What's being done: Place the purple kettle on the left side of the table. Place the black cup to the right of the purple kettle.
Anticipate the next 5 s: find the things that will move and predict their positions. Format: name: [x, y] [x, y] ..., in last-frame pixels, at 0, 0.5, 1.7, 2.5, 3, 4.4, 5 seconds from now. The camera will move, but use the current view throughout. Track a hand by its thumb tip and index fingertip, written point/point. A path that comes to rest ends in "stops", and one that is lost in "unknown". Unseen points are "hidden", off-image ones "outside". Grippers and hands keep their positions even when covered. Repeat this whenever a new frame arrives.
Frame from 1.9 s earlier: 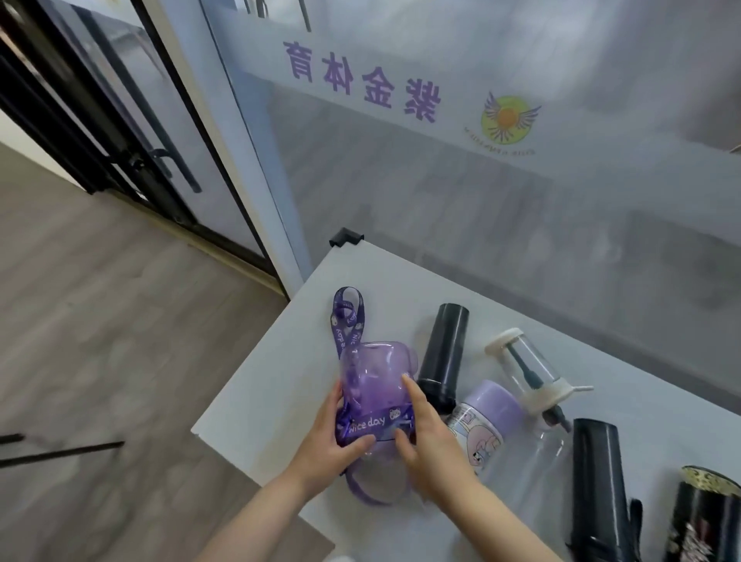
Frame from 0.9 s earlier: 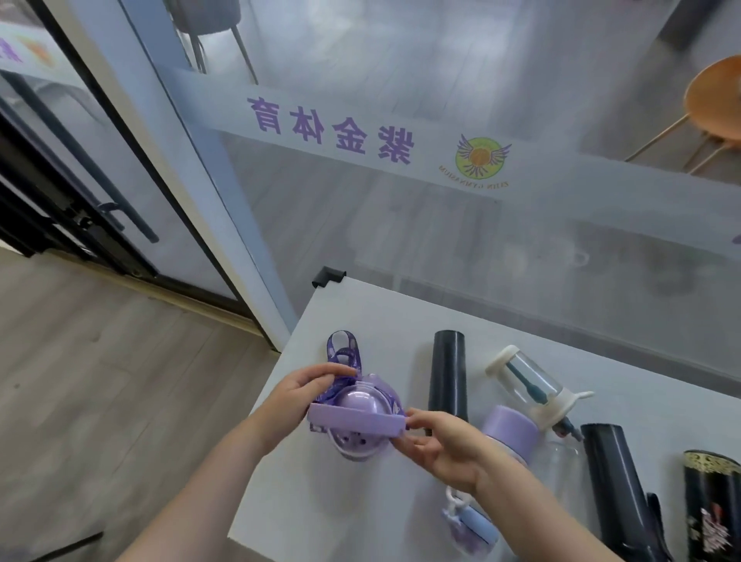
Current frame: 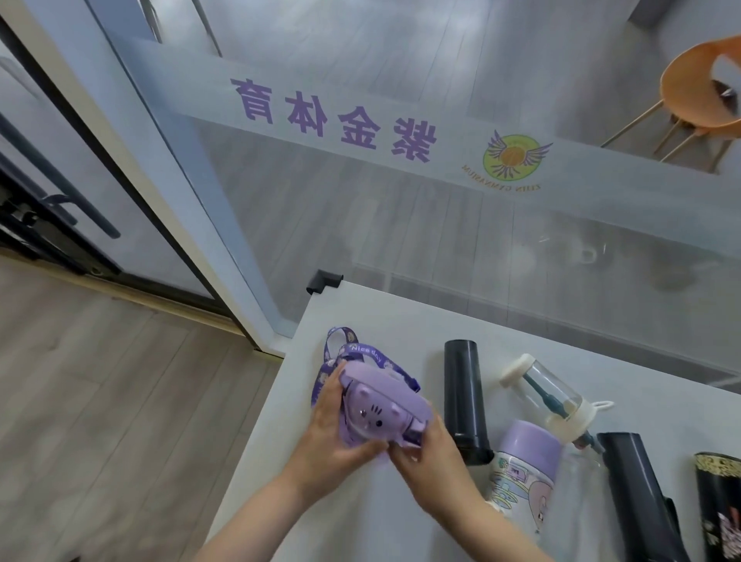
purple kettle with strap: [377, 408] [366, 298] [362, 287] stops
slim black cup: [465, 401] [465, 401] [465, 401] [458, 409] [448, 414] [436, 293] [435, 293]
left hand: [392, 435]/[355, 365] [379, 315]/[350, 276] [366, 387]/[349, 349] [450, 469]/[444, 427] [413, 437]/[413, 411] [364, 473]/[338, 386] [365, 478]/[339, 385]
right hand: [383, 438]/[395, 395] [379, 314]/[387, 289] [472, 430]/[488, 387] [481, 474]/[457, 410] [437, 461]/[462, 403] [428, 299]/[467, 264] [533, 466]/[503, 418]

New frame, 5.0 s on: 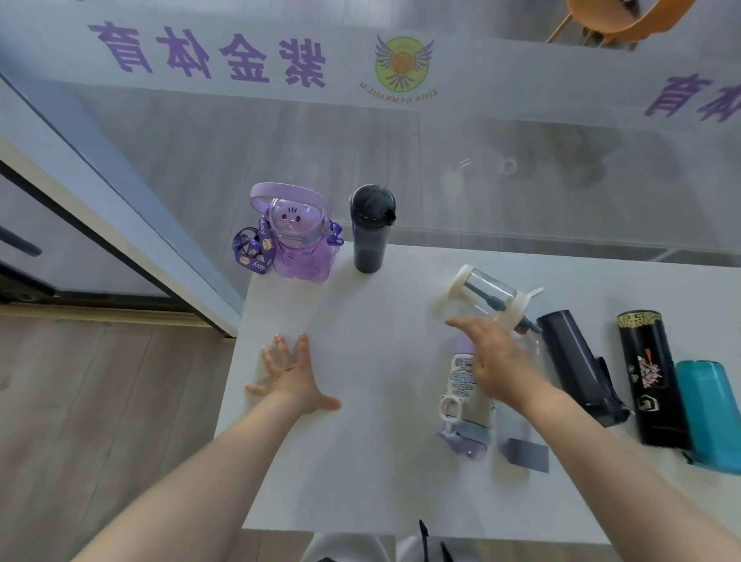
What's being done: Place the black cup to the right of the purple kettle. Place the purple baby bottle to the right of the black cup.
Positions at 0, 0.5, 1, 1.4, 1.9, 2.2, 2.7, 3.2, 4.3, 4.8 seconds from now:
purple cartoon baby bottle: [468, 400] [468, 400] [446, 382] [427, 347] [426, 297] [421, 254] [428, 229] stops
left hand: [340, 407]/[299, 334] [339, 408]/[299, 339] [340, 406]/[299, 341] [341, 407]/[299, 341] [338, 415]/[298, 341] [338, 414]/[297, 339] [337, 414]/[297, 338] [339, 416]/[296, 337] [343, 415]/[298, 333] [341, 380]/[305, 334]
right hand: [480, 353]/[449, 320] [524, 431]/[460, 381] [451, 417]/[442, 355] [414, 374]/[435, 319] [405, 318]/[435, 278] [398, 275]/[434, 242] [408, 253]/[436, 219] [423, 234]/[453, 208] [429, 217]/[439, 172] [519, 298]/[532, 267]

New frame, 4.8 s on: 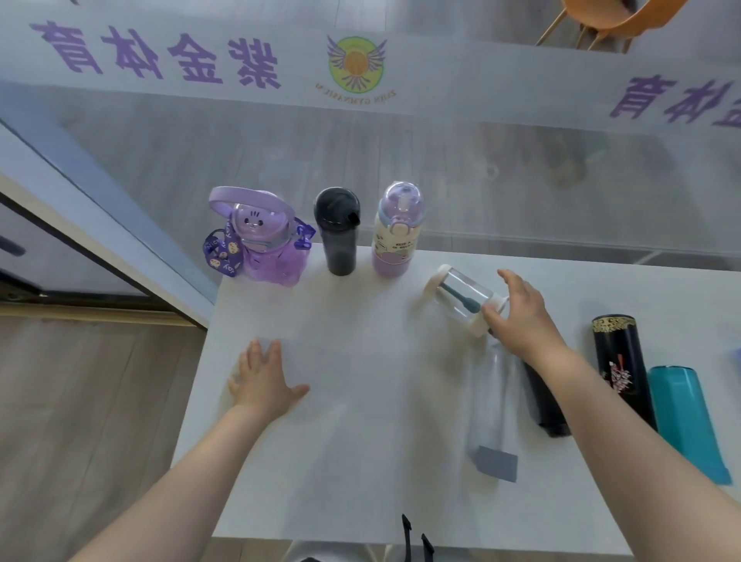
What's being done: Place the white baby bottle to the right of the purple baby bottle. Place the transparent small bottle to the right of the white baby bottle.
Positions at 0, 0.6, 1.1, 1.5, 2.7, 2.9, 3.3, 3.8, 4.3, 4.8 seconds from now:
white baby bottle with straw: [465, 298] [465, 301] [458, 296] [468, 297] [458, 266] [451, 250] [447, 243] stops
clear bottle with gray cap: [493, 409] [493, 409] [493, 409] [493, 409] [493, 409] [493, 409] [493, 409] [493, 409] [493, 409] [500, 394]
left hand: [308, 385]/[273, 338] [408, 422]/[365, 353] [411, 425]/[366, 350] [410, 426]/[366, 350] [410, 424]/[366, 350] [410, 423]/[366, 350] [410, 423]/[365, 350] [411, 423]/[367, 349] [417, 428]/[384, 374] [419, 442]/[384, 374]
right hand: [485, 303]/[500, 271] [479, 338]/[511, 290] [472, 327]/[496, 293] [491, 319]/[503, 280] [463, 277]/[467, 243] [455, 260]/[461, 225] [447, 256]/[458, 213] [503, 326]/[507, 280] [550, 448]/[500, 402] [511, 412]/[509, 364]

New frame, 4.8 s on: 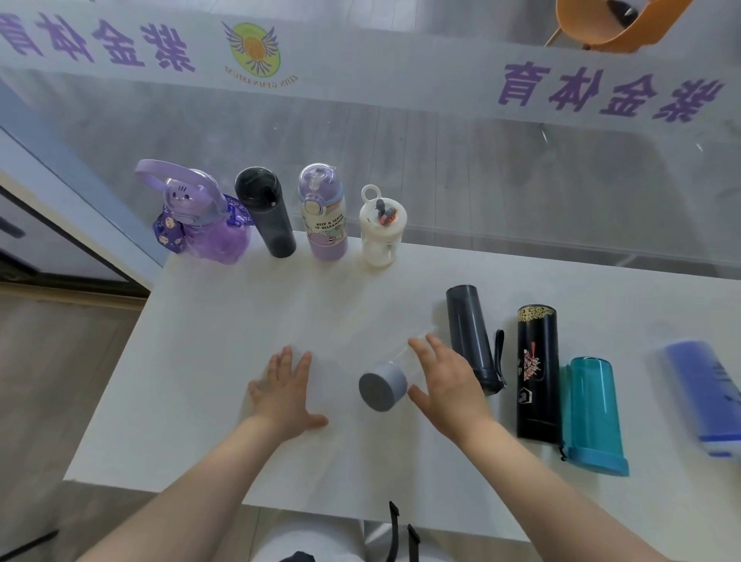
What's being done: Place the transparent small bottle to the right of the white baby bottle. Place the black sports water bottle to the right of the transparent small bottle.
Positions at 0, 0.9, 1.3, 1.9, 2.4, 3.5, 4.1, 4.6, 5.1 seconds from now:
clear bottle with gray cap: [403, 371] [435, 281] [437, 238] [438, 221] stops
black sports bottle with loop: [472, 338] [472, 338] [472, 338] [472, 338] [472, 338] [472, 363] [502, 331] [503, 321] [508, 285]
left hand: [327, 415]/[303, 349] [342, 396]/[320, 331] [343, 395]/[319, 331] [344, 391]/[320, 328] [349, 389]/[335, 349] [486, 396]/[453, 337] [517, 359]/[484, 315] [499, 359]/[490, 333] [434, 373]/[401, 324]
right hand: [410, 387]/[412, 341] [420, 298]/[447, 282] [421, 255]/[446, 246] [421, 246]/[449, 231] [465, 301]/[450, 279] [487, 390]/[480, 321] [548, 333]/[535, 317] [503, 341]/[518, 289] [502, 291]/[514, 248]

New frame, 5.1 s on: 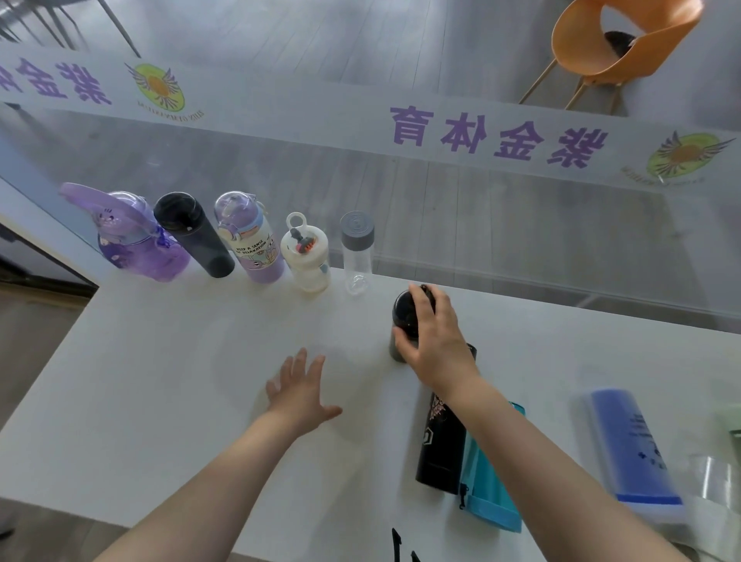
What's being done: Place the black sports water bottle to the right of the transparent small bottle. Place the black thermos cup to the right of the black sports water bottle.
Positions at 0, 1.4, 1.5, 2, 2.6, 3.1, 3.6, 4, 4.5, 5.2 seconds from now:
black sports bottle with loop: [411, 321] [410, 266] stops
black thermos with gold trim: [445, 423] [445, 423] [445, 423] [445, 423] [443, 418] [439, 408] [452, 382] [465, 382] [462, 381] [480, 310]
left hand: [342, 405]/[318, 352] [337, 425]/[316, 355] [337, 425]/[316, 356] [340, 425]/[328, 381] [411, 458]/[418, 390] [439, 443]/[430, 375] [443, 418]/[436, 369] [431, 420]/[432, 384] [423, 430]/[434, 383] [349, 433]/[329, 364]
right hand: [395, 328]/[413, 285] [446, 347]/[441, 317] [458, 386]/[439, 355] [418, 439]/[441, 389] [426, 428]/[451, 379] [473, 381]/[458, 381] [447, 398]/[469, 359] [453, 404]/[480, 352] [437, 404]/[472, 359] [463, 332]/[488, 294]

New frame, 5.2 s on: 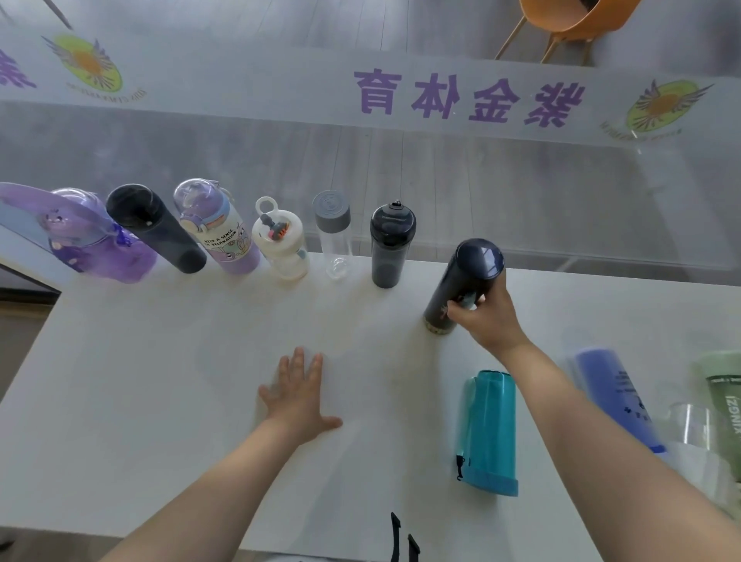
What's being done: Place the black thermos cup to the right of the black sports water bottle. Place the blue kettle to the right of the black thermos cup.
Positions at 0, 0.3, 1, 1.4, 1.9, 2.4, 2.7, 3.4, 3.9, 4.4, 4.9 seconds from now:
black thermos with gold trim: [464, 284] [460, 249] [459, 242] stops
teal blue bottle: [490, 432] [490, 432] [490, 432] [490, 432] [490, 432] [484, 417] [531, 400] [551, 311] [513, 252] stops
left hand: [343, 419]/[316, 352] [342, 418]/[315, 351] [342, 417]/[315, 350] [341, 417]/[314, 352] [360, 443]/[339, 382] [359, 454]/[339, 385] [362, 455]/[346, 390] [435, 423]/[405, 359] [434, 425]/[404, 354] [433, 426]/[403, 354] [434, 423]/[410, 362]
right hand: [449, 307]/[472, 267] [445, 271]/[467, 232] [448, 281]/[481, 239] [497, 378]/[473, 347] [529, 471]/[473, 428] [474, 443]/[494, 388] [502, 410]/[537, 385] [524, 333]/[546, 303] [490, 275]/[509, 246] [483, 282]/[510, 249] [584, 370]/[575, 335]

